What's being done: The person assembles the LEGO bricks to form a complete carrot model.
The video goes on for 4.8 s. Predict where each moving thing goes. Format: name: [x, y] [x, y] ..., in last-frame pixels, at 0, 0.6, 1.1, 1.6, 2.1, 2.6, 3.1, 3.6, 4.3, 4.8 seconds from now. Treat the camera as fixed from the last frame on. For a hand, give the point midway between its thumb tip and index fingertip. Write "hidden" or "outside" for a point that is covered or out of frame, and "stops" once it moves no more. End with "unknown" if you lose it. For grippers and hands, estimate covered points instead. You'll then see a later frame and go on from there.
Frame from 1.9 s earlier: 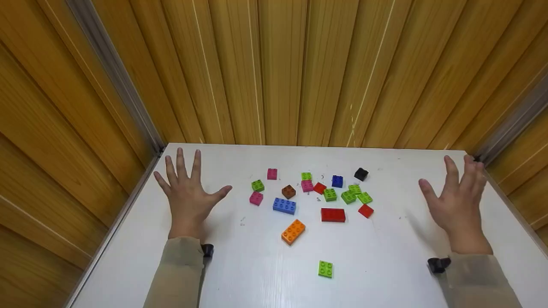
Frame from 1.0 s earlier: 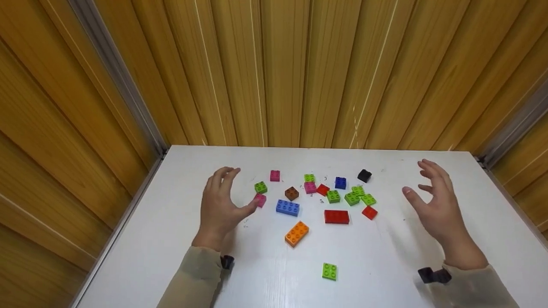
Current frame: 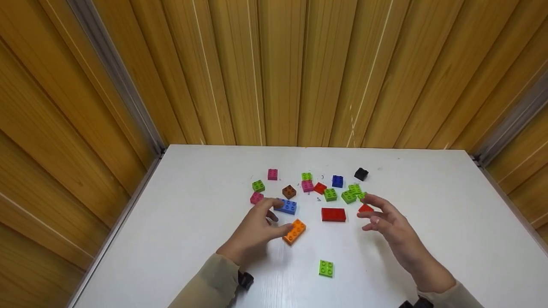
long orange brick: [295, 232] [295, 232] [294, 230] [294, 230] [294, 225] [297, 224] [300, 224] [307, 230] [314, 238] [314, 239]
flat lime green square brick: [326, 269] [326, 269] [326, 269] [326, 267] [326, 264] [322, 256] [315, 246] [316, 243] hidden hidden
left hand: [294, 218] [298, 235] [298, 240] [298, 240] [298, 233] [302, 230] [301, 231] [306, 236] [314, 243] [315, 243]
right hand: [369, 207] [343, 248] [336, 268] [334, 272] [334, 270] [328, 262] [323, 251] stops

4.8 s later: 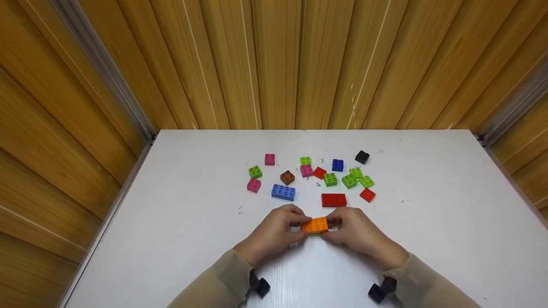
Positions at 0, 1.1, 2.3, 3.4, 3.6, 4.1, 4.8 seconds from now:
long light blue brick: [283, 192] [283, 192] [283, 192] [287, 203] [287, 205] [293, 207] [304, 218]
left hand: [315, 230] [319, 233] [318, 230] [292, 206] [293, 209] [304, 212] [316, 224]

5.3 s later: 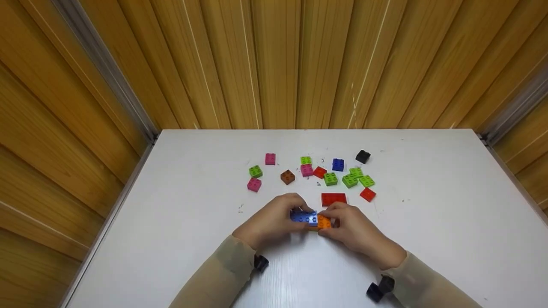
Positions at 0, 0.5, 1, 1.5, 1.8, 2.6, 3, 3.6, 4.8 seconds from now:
long red brick: [334, 198] [334, 198] [334, 198] [334, 198] [334, 199] [336, 198] [333, 199] [330, 206] [329, 213]
right hand: [323, 228] [322, 227] [326, 218] [343, 200] [343, 204] [344, 202] [341, 203] [338, 209] [328, 215]

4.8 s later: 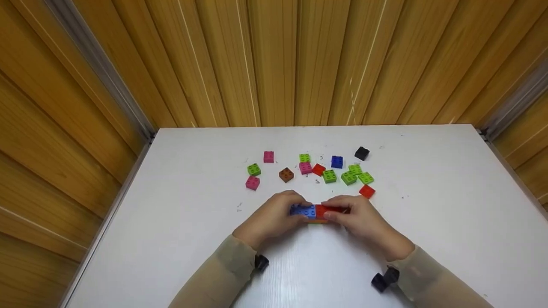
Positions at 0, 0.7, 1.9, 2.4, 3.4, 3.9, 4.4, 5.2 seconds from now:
pink square brick: [253, 182] [253, 182] [252, 182] [255, 184] [275, 186] [288, 193] [297, 200] [299, 202]
left hand: [315, 217] [305, 201] [257, 187] [258, 186] [280, 191] [294, 197] [302, 204] [306, 204]

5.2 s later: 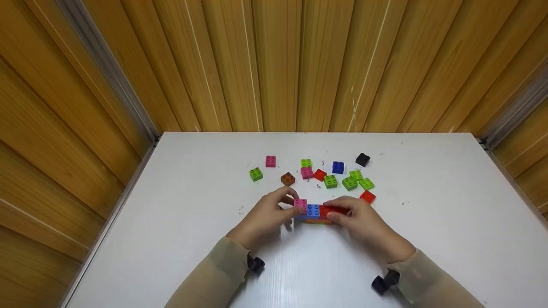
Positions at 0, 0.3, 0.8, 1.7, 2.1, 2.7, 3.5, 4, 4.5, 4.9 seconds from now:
lime green square brick: [349, 183] [349, 183] [349, 183] [349, 183] [349, 183] [347, 183] [349, 190] [347, 188] [347, 192] [339, 201]
right hand: [329, 212] [329, 213] [329, 212] [329, 212] [329, 212] [352, 184] [353, 193] [350, 191] [350, 196] [343, 204]

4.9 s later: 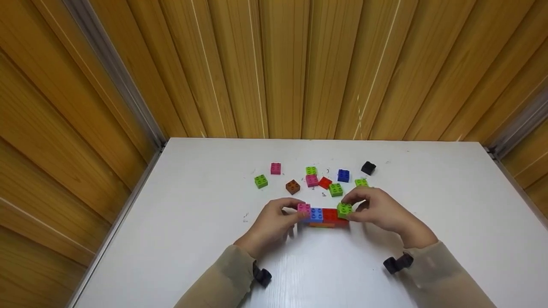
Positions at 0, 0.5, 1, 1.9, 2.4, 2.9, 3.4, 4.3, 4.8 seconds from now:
lime green square brick: [260, 181] [260, 181] [260, 181] [260, 181] [260, 181] [260, 181] [261, 181] [270, 179] [294, 188]
left hand: [313, 212] [313, 212] [312, 212] [313, 212] [305, 203] [264, 177] [264, 182] [273, 182] [297, 191]

